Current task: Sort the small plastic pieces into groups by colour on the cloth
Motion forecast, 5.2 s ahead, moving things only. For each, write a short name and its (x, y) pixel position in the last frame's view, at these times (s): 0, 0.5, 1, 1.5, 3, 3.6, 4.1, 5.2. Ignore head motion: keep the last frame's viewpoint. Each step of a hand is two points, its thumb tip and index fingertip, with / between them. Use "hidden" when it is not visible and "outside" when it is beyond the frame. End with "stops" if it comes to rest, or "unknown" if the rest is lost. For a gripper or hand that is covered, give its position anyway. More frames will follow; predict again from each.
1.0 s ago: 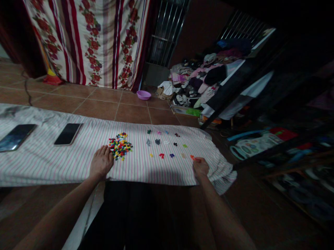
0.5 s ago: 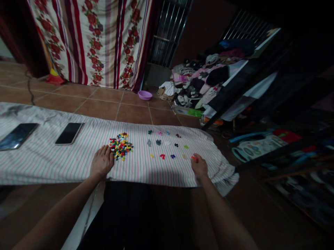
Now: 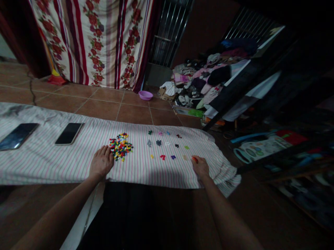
right hand: (193, 160)/(192, 157) (196, 156)/(194, 156) (186, 148)/(186, 145) (186, 147)/(186, 146) (188, 149)/(190, 146) (186, 147)/(185, 144) (181, 147)/(179, 145) (177, 143)/(175, 142)

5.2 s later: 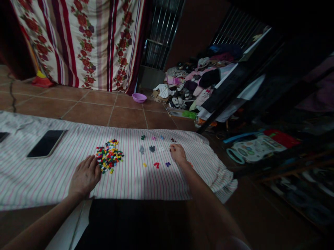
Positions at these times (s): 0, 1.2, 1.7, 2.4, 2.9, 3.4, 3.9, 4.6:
small white plastic piece: hidden hidden hidden hidden (107, 167) (140, 160) (168, 154) (164, 146)
left hand: (98, 168)/(99, 160) (98, 168)/(100, 160) (98, 168)/(98, 160) (84, 164)/(88, 158) (92, 197)/(92, 181) (92, 201)/(91, 182) (87, 200)/(92, 183) (87, 205)/(94, 183)
right hand: (171, 148)/(169, 147) (161, 149)/(161, 147) (165, 145)/(163, 144) (109, 171)/(106, 167) (108, 170)/(107, 169) (131, 168)/(130, 168) (169, 156)/(167, 155) (167, 149)/(163, 146)

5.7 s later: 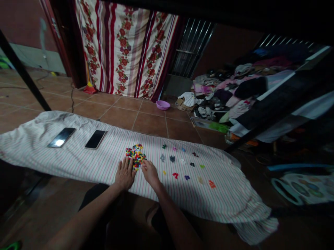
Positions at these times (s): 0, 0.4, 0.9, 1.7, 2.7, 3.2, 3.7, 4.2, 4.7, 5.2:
small yellow plastic piece: hidden hidden hidden hidden hidden (146, 149) (160, 162) (164, 171) (164, 172) hidden
left hand: (134, 170)/(132, 159) (127, 160)/(128, 151) (141, 149)/(143, 145) (138, 171)/(140, 159) (138, 178)/(142, 161) (136, 169)/(138, 157) (135, 168)/(138, 159) (135, 168)/(137, 158) (136, 169)/(137, 159) (135, 164)/(141, 159)
right hand: (143, 167)/(140, 161) (147, 164)/(143, 160) (150, 165)/(146, 164) (150, 166)/(145, 164) (146, 151)/(143, 149) (146, 150)/(145, 149) (160, 166)/(158, 163) (167, 174)/(164, 170) (165, 173)/(162, 169) (165, 174)/(165, 168)

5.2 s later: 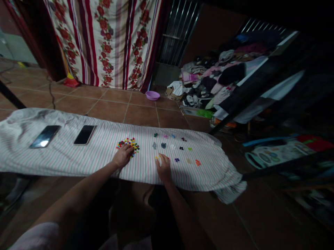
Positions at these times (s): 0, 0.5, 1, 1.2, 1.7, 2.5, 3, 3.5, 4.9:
small yellow plastic piece: hidden hidden hidden hidden (143, 149) (156, 157) hidden hidden hidden
left hand: (129, 154)/(134, 149) (135, 148)/(137, 148) (136, 148)/(137, 148) (135, 147)/(136, 147) (140, 150)/(142, 150) (154, 158)/(156, 157) (150, 159)/(153, 157) (133, 156)/(136, 154) unknown
right hand: (158, 160)/(158, 154) (162, 163)/(158, 156) (163, 163)/(159, 157) (163, 163)/(158, 157) (163, 163)/(158, 158) (163, 162)/(158, 158) (162, 162)/(158, 159) (162, 162)/(158, 159) (170, 161)/(165, 160)

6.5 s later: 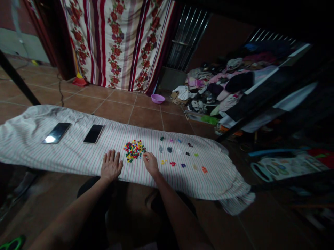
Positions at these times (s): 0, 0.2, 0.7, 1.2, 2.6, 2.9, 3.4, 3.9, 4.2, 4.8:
small orange plastic piece: (144, 154) (147, 156) (180, 164) (206, 172) hidden hidden hidden hidden hidden hidden
small yellow plastic piece: hidden hidden hidden hidden hidden hidden (130, 159) (141, 159) (156, 162) (165, 163)
left hand: (121, 162)/(119, 153) (122, 164)/(121, 156) (126, 166)/(123, 157) (125, 167)/(123, 158) (127, 167)/(124, 156) (130, 171)/(125, 157) stops
right hand: (145, 157)/(142, 156) (148, 158)/(146, 157) (180, 166)/(178, 164) (211, 176)/(207, 174) (144, 163)/(141, 162) (129, 163)/(128, 160) (130, 161)/(129, 161) (140, 161)/(139, 160) (156, 165)/(155, 163) (167, 166)/(164, 163)

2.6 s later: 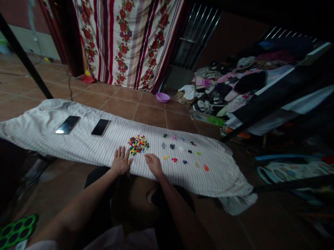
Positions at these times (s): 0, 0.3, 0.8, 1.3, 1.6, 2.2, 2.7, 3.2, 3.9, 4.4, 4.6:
small yellow plastic piece: hidden hidden (134, 152) (144, 153) (159, 157) (167, 159) hidden hidden hidden hidden hidden
left hand: (131, 160)/(129, 150) (133, 164)/(129, 150) (134, 163)/(129, 151) (134, 164)/(129, 151) (133, 164)/(129, 151) (133, 165)/(129, 151) (132, 165)/(129, 152) (134, 168)/(130, 151) (133, 164)/(131, 155) stops
right hand: (147, 157)/(144, 156) (133, 156)/(131, 153) (133, 155)/(133, 154) (143, 155)/(142, 154) (158, 159)/(158, 158) (169, 161)/(167, 159) (170, 161)/(168, 159) (145, 156)/(141, 153) (140, 151)/(138, 149) stops

